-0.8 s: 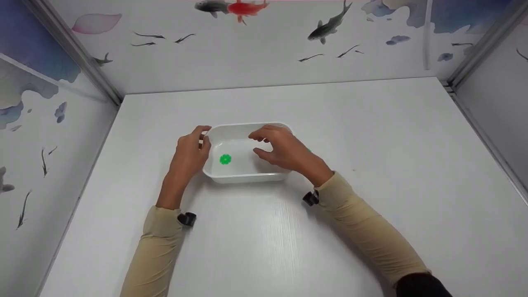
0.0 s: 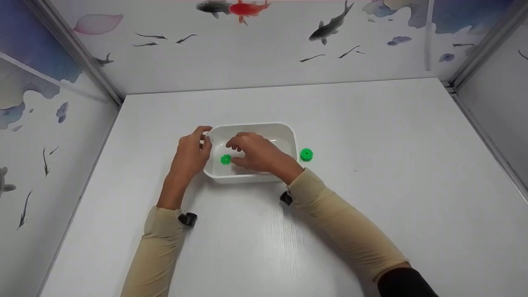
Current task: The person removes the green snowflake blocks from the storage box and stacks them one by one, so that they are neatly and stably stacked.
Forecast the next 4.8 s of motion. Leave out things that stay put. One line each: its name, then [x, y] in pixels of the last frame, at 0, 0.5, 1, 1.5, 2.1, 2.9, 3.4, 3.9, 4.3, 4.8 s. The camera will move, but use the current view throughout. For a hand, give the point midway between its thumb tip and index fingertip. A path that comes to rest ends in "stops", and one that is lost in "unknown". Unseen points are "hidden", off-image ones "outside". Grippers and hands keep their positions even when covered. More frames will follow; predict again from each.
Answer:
green snowflake block: [226, 159] [226, 159] [226, 159] [229, 161] [234, 158] [248, 146] [265, 144] [286, 138] [306, 136] [308, 151]
right hand: [234, 155] [231, 160] [229, 162] [233, 164] [235, 163] [249, 151] [266, 150] [286, 143] [305, 141] [308, 155]

